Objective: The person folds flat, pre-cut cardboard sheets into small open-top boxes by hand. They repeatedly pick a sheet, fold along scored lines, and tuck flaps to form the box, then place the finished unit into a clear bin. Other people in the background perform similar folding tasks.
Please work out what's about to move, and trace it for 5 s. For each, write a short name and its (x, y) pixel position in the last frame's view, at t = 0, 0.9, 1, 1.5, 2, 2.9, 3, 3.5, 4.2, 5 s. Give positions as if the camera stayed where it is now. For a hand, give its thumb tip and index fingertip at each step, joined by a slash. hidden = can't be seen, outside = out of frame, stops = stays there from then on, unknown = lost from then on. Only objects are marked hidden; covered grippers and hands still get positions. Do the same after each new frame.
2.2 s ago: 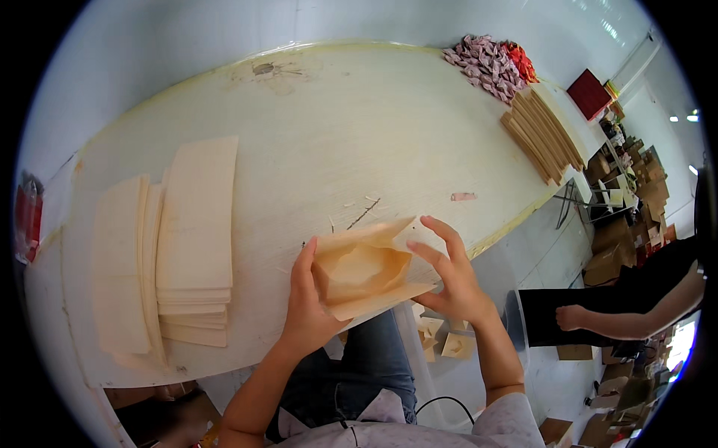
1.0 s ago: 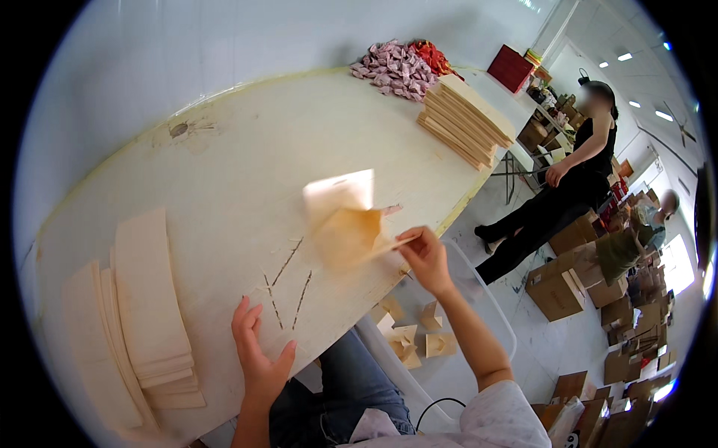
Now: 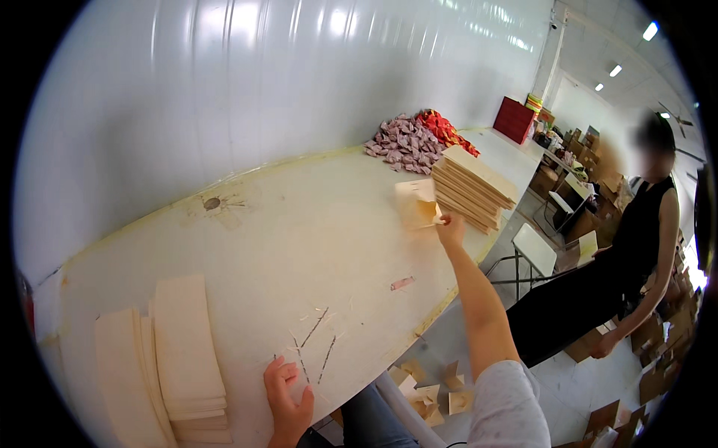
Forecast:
folded cream cardboard box: (418, 205) (452, 232) stops
pre-cut cream cardboard sheet: (187, 336) (187, 336) (187, 336) (187, 336) (187, 336) (188, 325) (186, 325) (185, 333) (186, 332) (209, 325)
left hand: (309, 390)/(293, 369) (218, 412)/(183, 380) (222, 415)/(187, 381) (145, 409)/(104, 371) (200, 375)/(179, 351) (210, 385)/(187, 348) (210, 386)/(187, 348) (206, 380)/(185, 346) (208, 382)/(185, 346) (187, 376)/(175, 352)
right hand: (439, 224)/(442, 216) (383, 346)/(377, 336) (358, 358)/(350, 353) (311, 400)/(299, 396) (216, 365)/(225, 330) (204, 359)/(208, 361) (205, 359)/(209, 362) (209, 361)/(207, 360) (216, 370)/(203, 356) (222, 337)/(223, 332)

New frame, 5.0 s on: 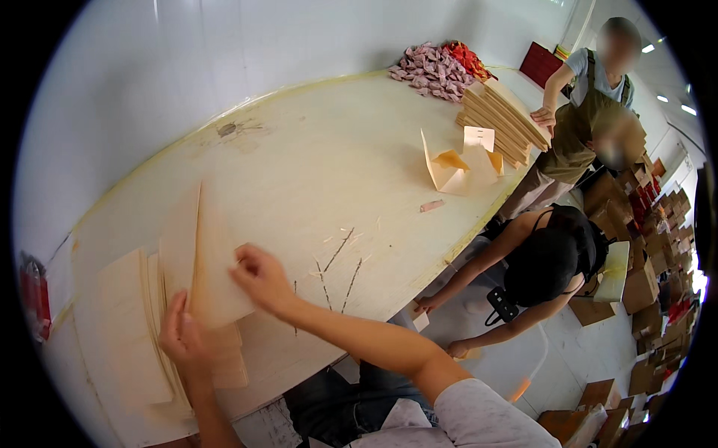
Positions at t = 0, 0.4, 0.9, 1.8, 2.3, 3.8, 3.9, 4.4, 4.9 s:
pre-cut cream cardboard sheet: (219, 258) (324, 235) (260, 253) (241, 297) (230, 303) (251, 263) (256, 264) (263, 268) (209, 297)
left hand: (196, 319)/(183, 293) (233, 335)/(213, 302) (265, 315)/(255, 291) (244, 355)/(268, 309) (248, 341)/(264, 297) (272, 319)/(215, 287) (271, 318)/(220, 287) (270, 313)/(227, 282) (216, 310)/(219, 276)
right hand: (233, 270)/(234, 265) (362, 289)/(357, 282) (327, 303)/(325, 282) (265, 360)/(287, 280) (252, 368)/(245, 282) (295, 322)/(281, 294) (289, 329)/(274, 302) (291, 325)/(279, 305) (358, 361)/(380, 318)

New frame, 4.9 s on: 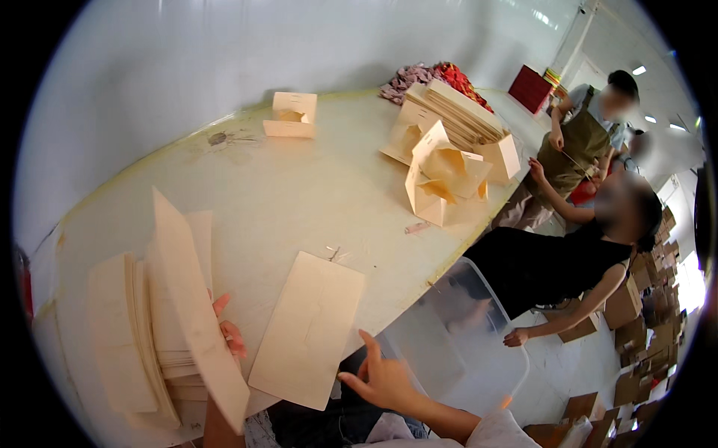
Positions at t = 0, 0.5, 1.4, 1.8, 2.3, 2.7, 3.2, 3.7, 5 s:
pre-cut cream cardboard sheet: (196, 308) (172, 384) (171, 418) (295, 309) (309, 294) (309, 303) (300, 308) (297, 308) (295, 299)
pre-cut cream cardboard sheet: (309, 328) (295, 331) (188, 311) stops
left hand: (203, 322)/(206, 287) (128, 354)/(158, 320) (168, 401)/(189, 367) (280, 323)/(257, 288) (296, 315)/(267, 275) (295, 316)/(274, 281) (291, 318)/(268, 289) (283, 311)/(262, 275) (291, 312)/(257, 272)
right hand: (342, 375)/(364, 334) (322, 378)/(333, 339) (264, 373)/(257, 341) (353, 375)/(340, 366) (332, 325)/(317, 310) (320, 311)/(311, 306) (314, 310)/(305, 304) (295, 314)/(291, 308) (315, 347)/(309, 328)

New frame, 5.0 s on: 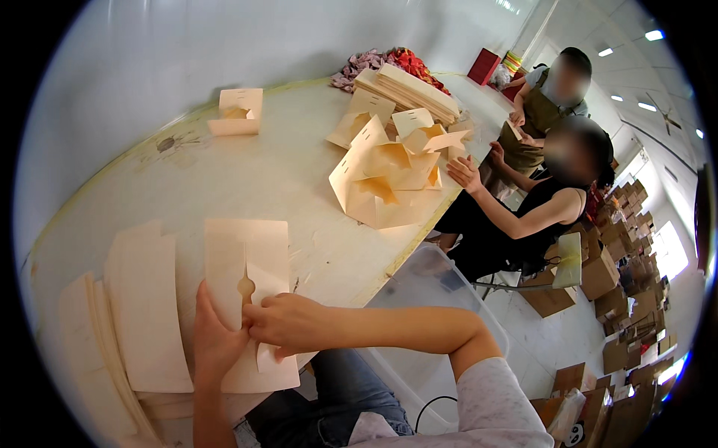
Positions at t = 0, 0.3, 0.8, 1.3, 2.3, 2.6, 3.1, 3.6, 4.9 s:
pre-cut cream cardboard sheet: (249, 305) (248, 303) (201, 283) (202, 284) (196, 286) (184, 285) (190, 285) (194, 286) (261, 320)
left hand: (246, 319)/(208, 280) (251, 317)/(208, 278) (218, 300)/(175, 285) (219, 300)/(163, 293) (208, 298)/(164, 291) (201, 298)/(159, 292) (207, 299)/(159, 293) (208, 301)/(164, 294) (254, 340)/(229, 272)
right hand: (276, 353)/(267, 333) (259, 342)/(254, 321) (285, 344)/(287, 307) (267, 332)/(281, 300) (266, 347)/(265, 342) (278, 337)/(287, 289) (267, 333)/(285, 297) (270, 343)/(267, 333) (308, 261)/(293, 216)

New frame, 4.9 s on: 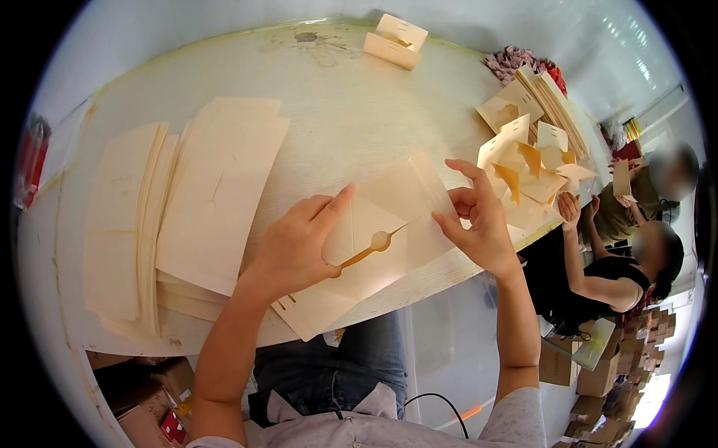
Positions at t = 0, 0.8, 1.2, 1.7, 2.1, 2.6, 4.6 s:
pre-cut cream cardboard sheet: (359, 253) (363, 259) (360, 254) (355, 245) (359, 246) (358, 250) (367, 200)
left hand: (333, 268)/(350, 187) (335, 269)/(354, 197) (328, 267)/(340, 192) (329, 264)/(334, 185) (328, 268)/(339, 186) (329, 267)/(336, 190) (356, 260)/(335, 168)
right hand: (439, 217)/(449, 165) (437, 217)/(439, 160) (427, 217)/(425, 174) (430, 196)/(428, 158) (430, 192)/(425, 155) (428, 190)/(435, 156) (351, 214)/(360, 185)

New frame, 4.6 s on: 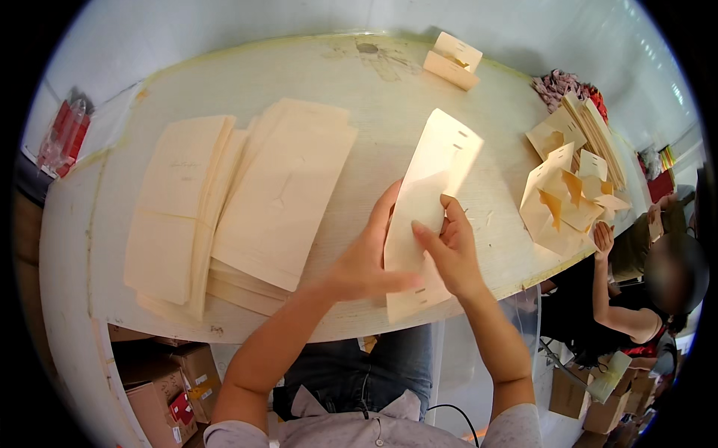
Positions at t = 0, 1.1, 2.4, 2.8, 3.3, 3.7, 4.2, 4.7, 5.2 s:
pre-cut cream cardboard sheet: (429, 215) (381, 260) (378, 243) (375, 262) (363, 272) (373, 275) (382, 278) (348, 248) (354, 247)
left hand: (416, 270)/(401, 182) (363, 241)/(380, 216) (292, 225)/(346, 181) (277, 262)/(344, 192) (260, 274)/(338, 203) (276, 280)/(357, 213) (314, 286)/(377, 216) (335, 205)/(343, 194) (327, 200)/(343, 188)
right hand: (413, 226)/(421, 199) (368, 264)/(383, 212) (397, 279)/(378, 247) (394, 298)/(380, 277) (380, 302)/(374, 289) (379, 307)/(362, 290) (371, 329)/(351, 302) (346, 305)/(342, 268) (339, 315)/(334, 278)

